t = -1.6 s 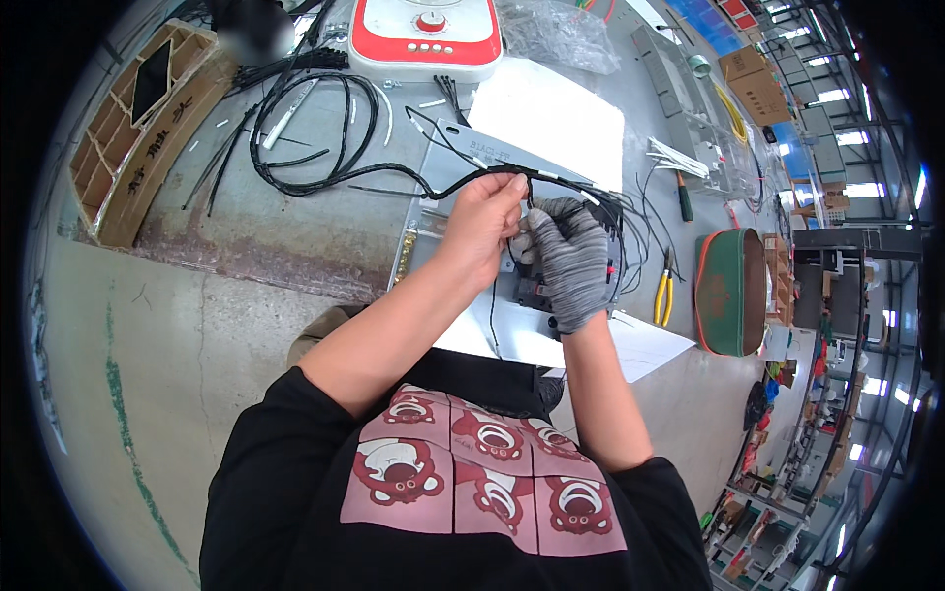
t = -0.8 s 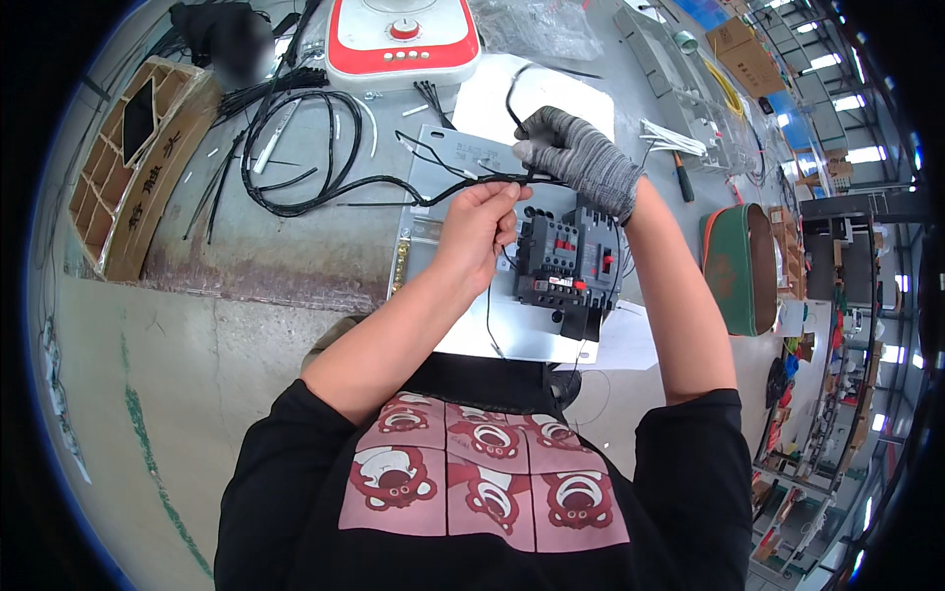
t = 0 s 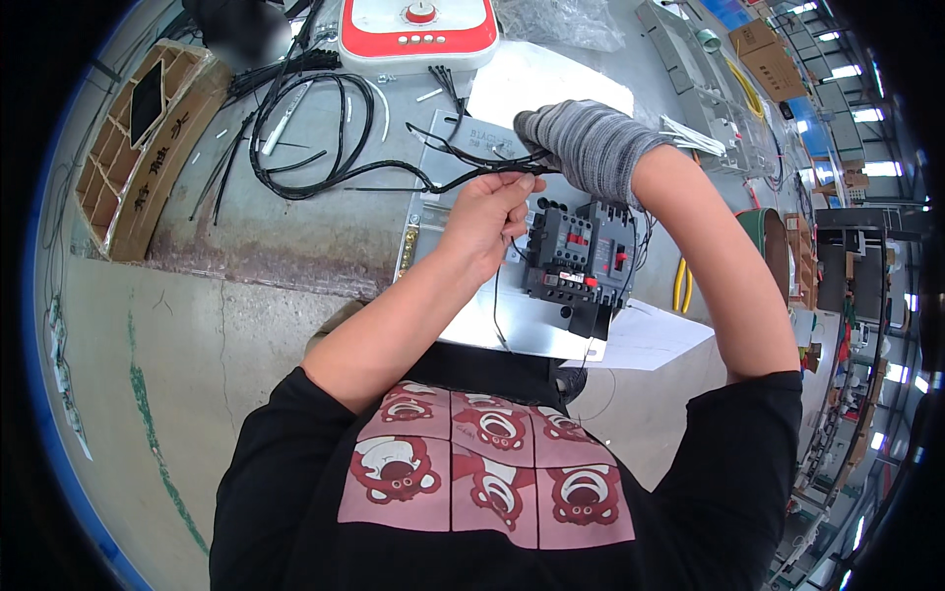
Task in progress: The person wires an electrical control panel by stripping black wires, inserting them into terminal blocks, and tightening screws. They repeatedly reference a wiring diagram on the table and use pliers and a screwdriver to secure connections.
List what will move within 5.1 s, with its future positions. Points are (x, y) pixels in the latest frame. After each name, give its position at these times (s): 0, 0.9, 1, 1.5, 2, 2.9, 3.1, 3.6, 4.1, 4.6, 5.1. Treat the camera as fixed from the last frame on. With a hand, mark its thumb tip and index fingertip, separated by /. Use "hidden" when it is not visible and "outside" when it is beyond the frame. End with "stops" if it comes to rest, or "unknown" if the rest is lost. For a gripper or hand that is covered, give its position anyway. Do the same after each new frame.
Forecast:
black wire harness with spiral wrap: (499, 168) (525, 174) (536, 178) (536, 147) (524, 157) (548, 172) (541, 174) (536, 178) (543, 190) (535, 198) (532, 203)
left hand: (531, 178)/(540, 185) (521, 186)/(524, 170) (532, 186)/(540, 170) (525, 156)/(523, 143) (524, 164)/(527, 154) (539, 177)/(539, 170) (539, 179)/(539, 171) (528, 184)/(527, 171) (533, 199)/(533, 186) stops
right hand: (534, 147)/(526, 139) (550, 170)/(547, 166) (549, 171)/(544, 165) (619, 156)/(621, 136) (548, 178)/(547, 172) (635, 164)/(628, 149) (596, 193)/(584, 167) (648, 203)/(645, 194) (618, 164)/(610, 160) (593, 191)/(596, 190) (584, 209)/(590, 204)

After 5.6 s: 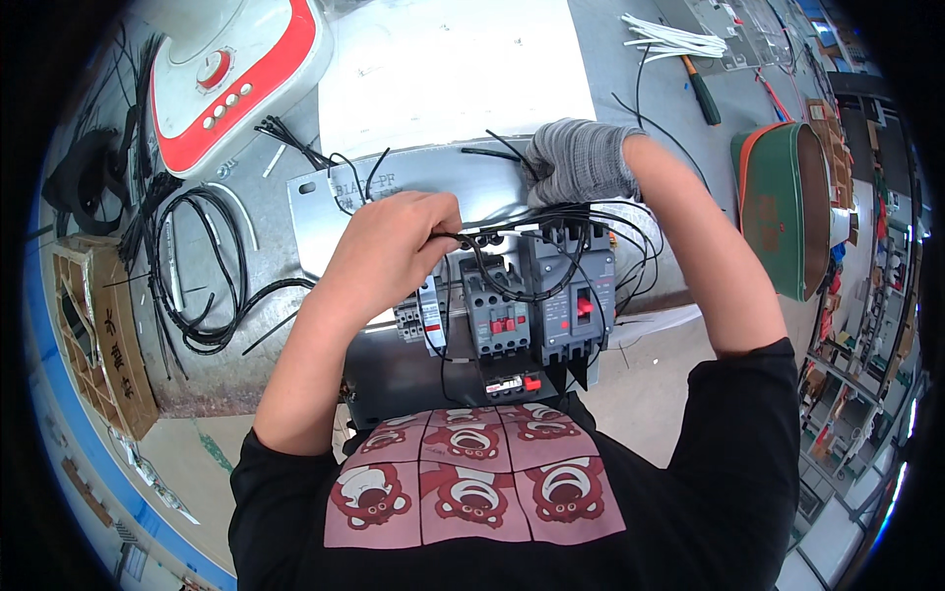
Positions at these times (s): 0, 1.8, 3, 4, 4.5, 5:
black wire harness with spiral wrap: (455, 235) (444, 245) (442, 251) (451, 253) (440, 243) (416, 236)
left hand: (450, 244)/(441, 229) (437, 254)/(421, 250) (432, 262)/(425, 260) (446, 264)/(449, 256) (444, 269)/(435, 268) (387, 218)/(391, 201)
right hand: (538, 207)/(546, 186) (510, 224)/(490, 211) (492, 271)/(503, 249) (517, 141)/(515, 115) (459, 224)/(474, 211) (453, 224)/(476, 220)

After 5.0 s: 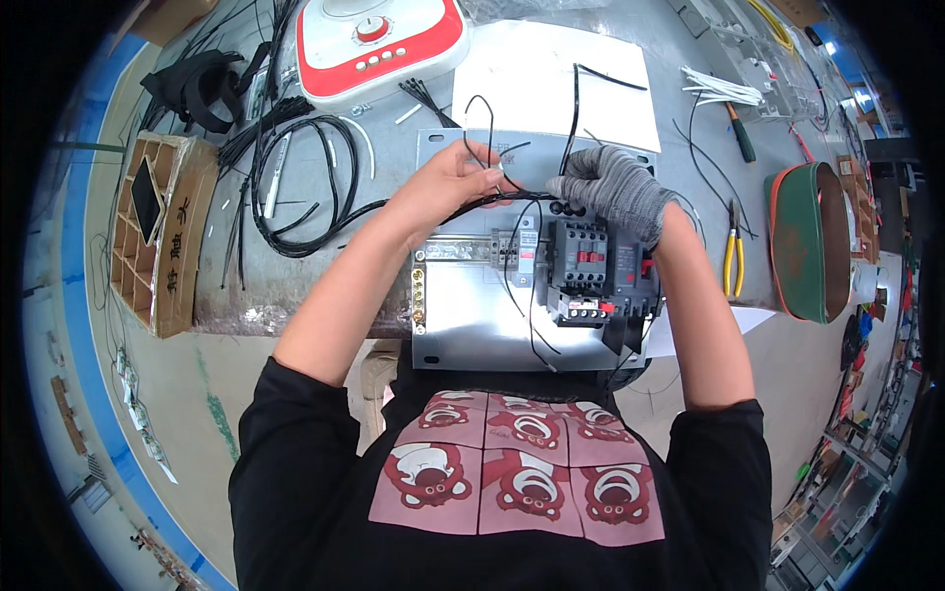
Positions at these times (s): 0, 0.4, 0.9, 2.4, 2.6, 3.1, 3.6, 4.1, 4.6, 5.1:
black wire harness with spiral wrap: (517, 195) (505, 210) (504, 210) (507, 208) (506, 209) (535, 195) (502, 233) (486, 259) (500, 257) (513, 204)
left hand: (500, 172)/(501, 165) (506, 179)/(502, 172) (522, 139)/(501, 126) (497, 104)/(495, 119) (498, 109)/(495, 117) (516, 219)/(520, 196) (514, 245)/(532, 229) (499, 277)/(515, 268) (511, 271)/(530, 246) (524, 212)/(539, 199)
right hand: (549, 189)/(564, 195) (550, 214)/(570, 203) (548, 213)/(567, 201) (547, 215)/(565, 203) (547, 215)/(565, 203) (552, 187)/(556, 179) (530, 236)/(533, 236) (538, 257)/(551, 253) (554, 277)/(562, 300) (535, 204)/(562, 202)

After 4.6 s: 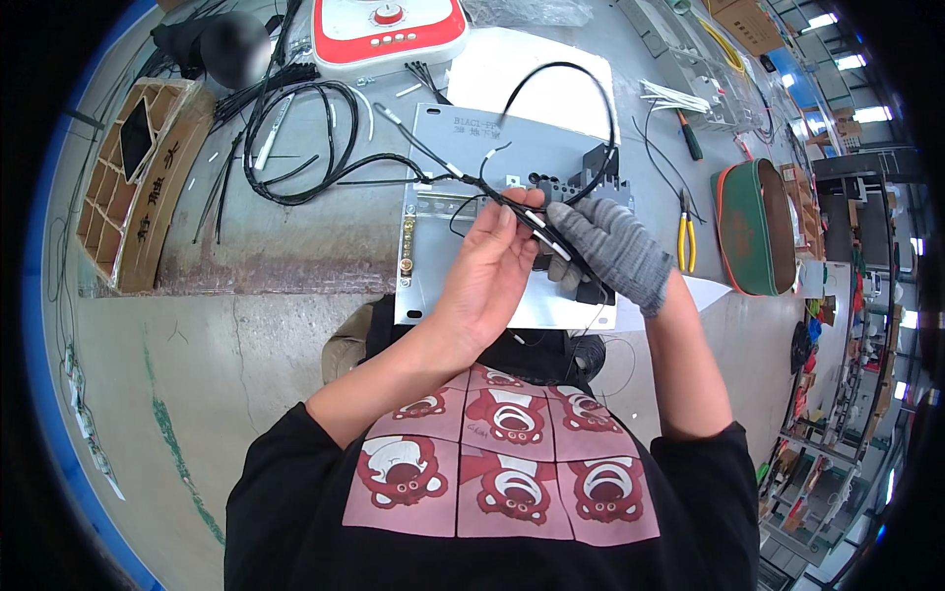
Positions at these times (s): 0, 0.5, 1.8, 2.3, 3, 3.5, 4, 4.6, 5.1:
black wire harness with spiral wrap: (499, 197) (510, 156) (522, 160) (508, 154) (510, 158) (518, 171) (519, 170) (547, 179) (504, 232)
left hand: (509, 207)/(525, 190) (520, 162)/(532, 154) (520, 165)/(525, 158) (501, 154)/(517, 149) (496, 158)/(515, 152) (512, 173)/(529, 168) (512, 172)/(529, 167) (496, 170)/(514, 169) (507, 239)/(518, 246)
right hand: (548, 211)/(551, 240) (530, 156)/(549, 160) (549, 180)/(551, 189) (588, 157)/(580, 153) (613, 225)/(638, 170) (649, 225)/(653, 213) (646, 232)/(631, 222) (688, 303)/(691, 293) (655, 358)/(654, 315)

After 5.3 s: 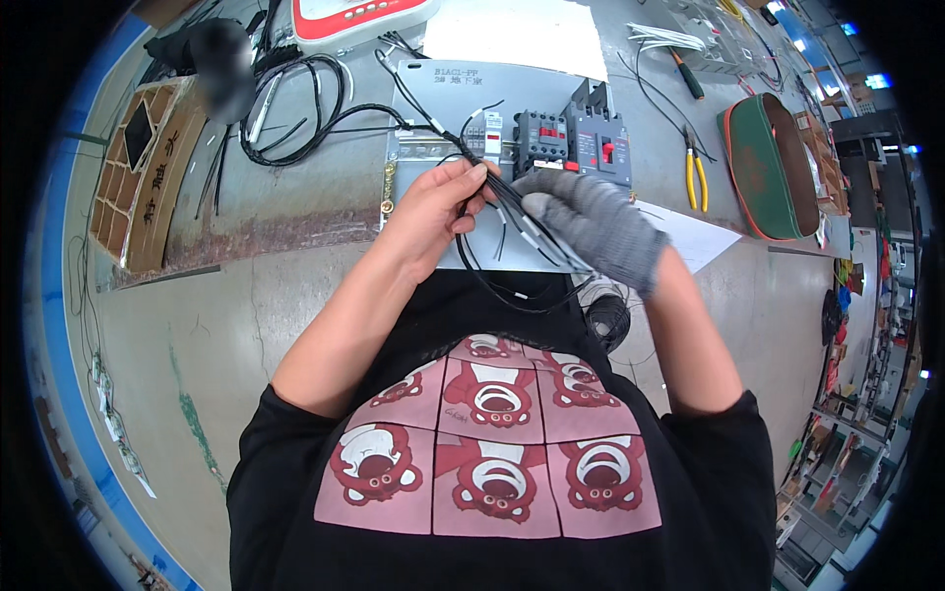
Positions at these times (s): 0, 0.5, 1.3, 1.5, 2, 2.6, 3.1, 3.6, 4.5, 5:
black wire harness with spiral wrap: (481, 167) (486, 171) (462, 187) (459, 192) (452, 188) (462, 188) (452, 197) (451, 184) (478, 136) (508, 109)
left hand: (480, 172)/(496, 178) (490, 176)/(503, 185) (483, 223)/(483, 259) (464, 200)/(490, 184) (459, 195)/(480, 185) (462, 212)/(459, 226) (395, 241)/(399, 273) (458, 216)/(452, 200) (459, 156)/(462, 150) (491, 108)/(494, 99)
right hand: (529, 205)/(522, 196) (524, 207)/(517, 203) (490, 202)/(484, 183) (480, 199)/(480, 197) (505, 241)/(499, 221) (472, 217)/(475, 189) (470, 226)/(468, 199) (467, 208)/(462, 201) (506, 148)/(503, 142) (547, 106)/(543, 103)

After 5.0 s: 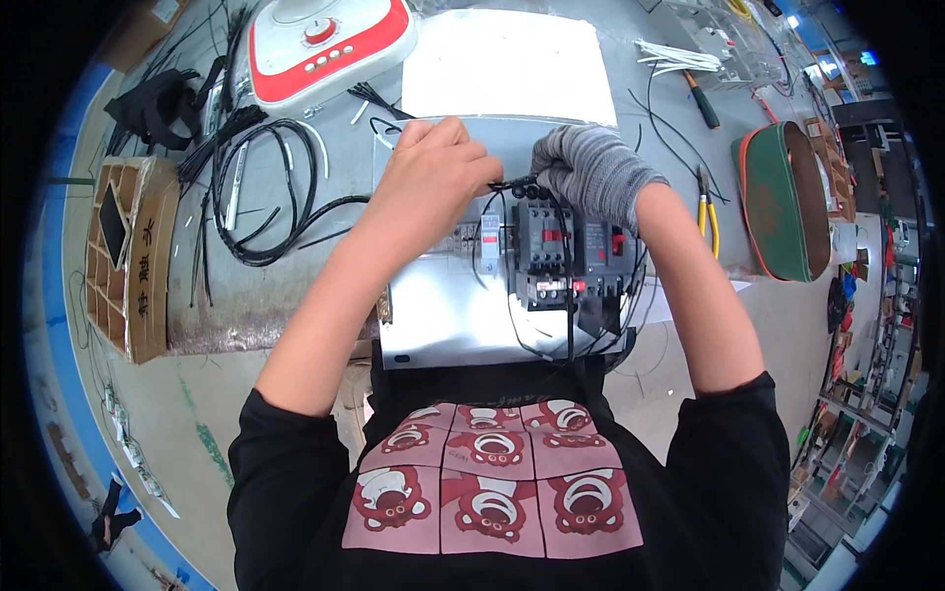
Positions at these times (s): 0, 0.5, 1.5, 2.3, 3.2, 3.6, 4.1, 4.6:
black wire harness with spiral wrap: (502, 185) (495, 204) (524, 190) (520, 167) (524, 185) (524, 182) (529, 202) (526, 197)
left hand: (482, 189)/(485, 179) (464, 199)/(476, 189) (514, 199)/(513, 185) (514, 180)/(507, 173) (512, 189)/(513, 179) (514, 187)/(517, 178) (515, 202)/(516, 193) (517, 201)/(516, 190)
right hand: (547, 175)/(542, 168) (540, 196)/(547, 198) (549, 188)/(549, 178) (539, 125)/(523, 107) (564, 312)/(535, 299) (565, 169)/(561, 158) (562, 199)/(554, 198) (588, 186)/(579, 164)

